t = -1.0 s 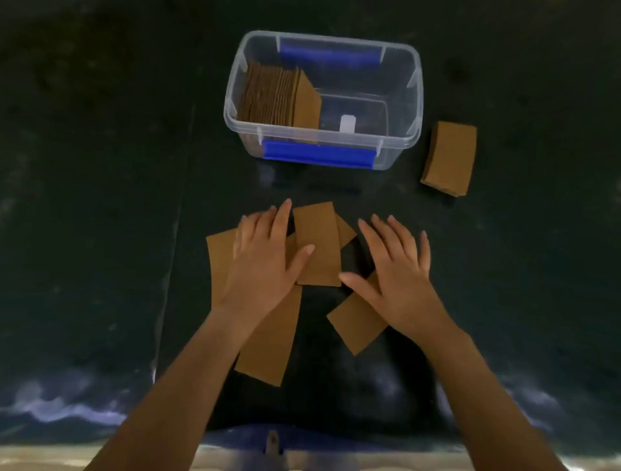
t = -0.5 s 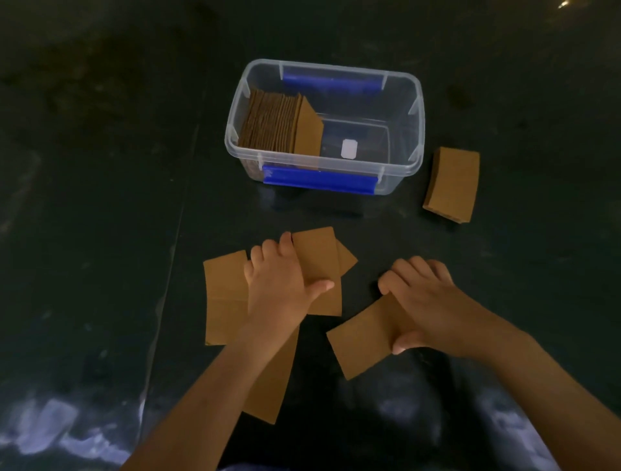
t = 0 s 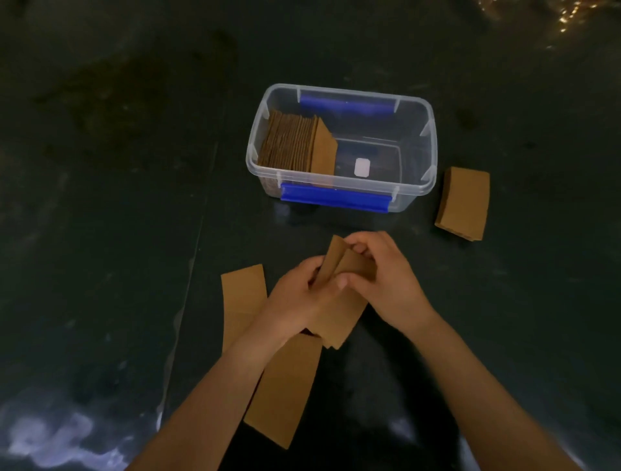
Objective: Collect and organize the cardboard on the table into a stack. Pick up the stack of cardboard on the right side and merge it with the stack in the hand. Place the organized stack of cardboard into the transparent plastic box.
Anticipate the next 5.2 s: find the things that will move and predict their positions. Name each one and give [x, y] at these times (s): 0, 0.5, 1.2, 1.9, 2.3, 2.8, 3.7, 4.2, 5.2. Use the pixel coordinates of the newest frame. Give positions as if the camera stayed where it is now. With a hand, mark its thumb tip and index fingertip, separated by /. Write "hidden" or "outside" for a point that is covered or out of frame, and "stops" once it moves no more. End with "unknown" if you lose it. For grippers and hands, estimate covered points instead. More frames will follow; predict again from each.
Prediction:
brown cardboard pieces: [332, 286] [260, 262] [248, 292] [501, 187] [471, 194] [477, 206] [328, 263] stops
brown cardboard piece: [286, 388] [267, 385] hidden hidden hidden hidden hidden hidden hidden
left hand: [343, 277]/[341, 259] [247, 264]/[239, 239] [234, 300]/[215, 275] [489, 206]/[475, 169] [470, 208]/[441, 178] [477, 212]/[448, 182] [304, 288]/[297, 240] [297, 290]/[286, 243] [295, 282]/[294, 255]
right hand: [337, 279]/[340, 241] [259, 361]/[312, 314] [251, 287]/[280, 265] [504, 197]/[497, 191] [488, 188]/[508, 173] [482, 197]/[461, 171] [341, 282]/[351, 236] [345, 288]/[361, 232] [355, 278]/[352, 253]

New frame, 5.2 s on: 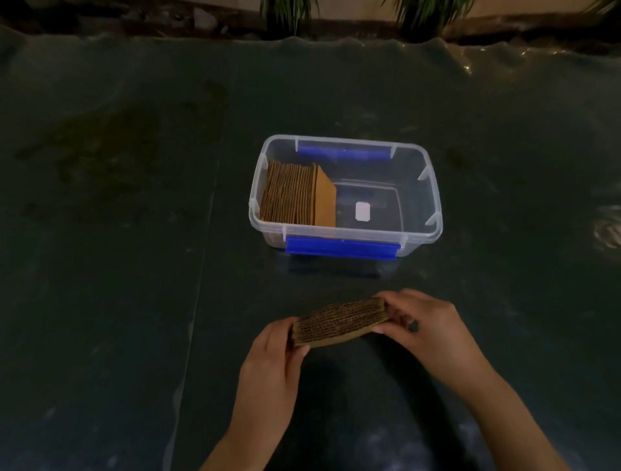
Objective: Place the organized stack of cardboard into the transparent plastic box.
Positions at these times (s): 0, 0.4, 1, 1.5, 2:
brown cardboard pieces: [340, 322] [411, 134] [397, 192] [402, 197] [407, 201]
left hand: [308, 344]/[305, 313] [404, 184]/[397, 143] [427, 203]/[386, 205] [425, 220]/[394, 218] [420, 229]/[401, 214]
right hand: [373, 336]/[367, 308] [438, 132]/[419, 106] [403, 183]/[391, 177] [424, 187]/[388, 174] [416, 172]/[406, 184]

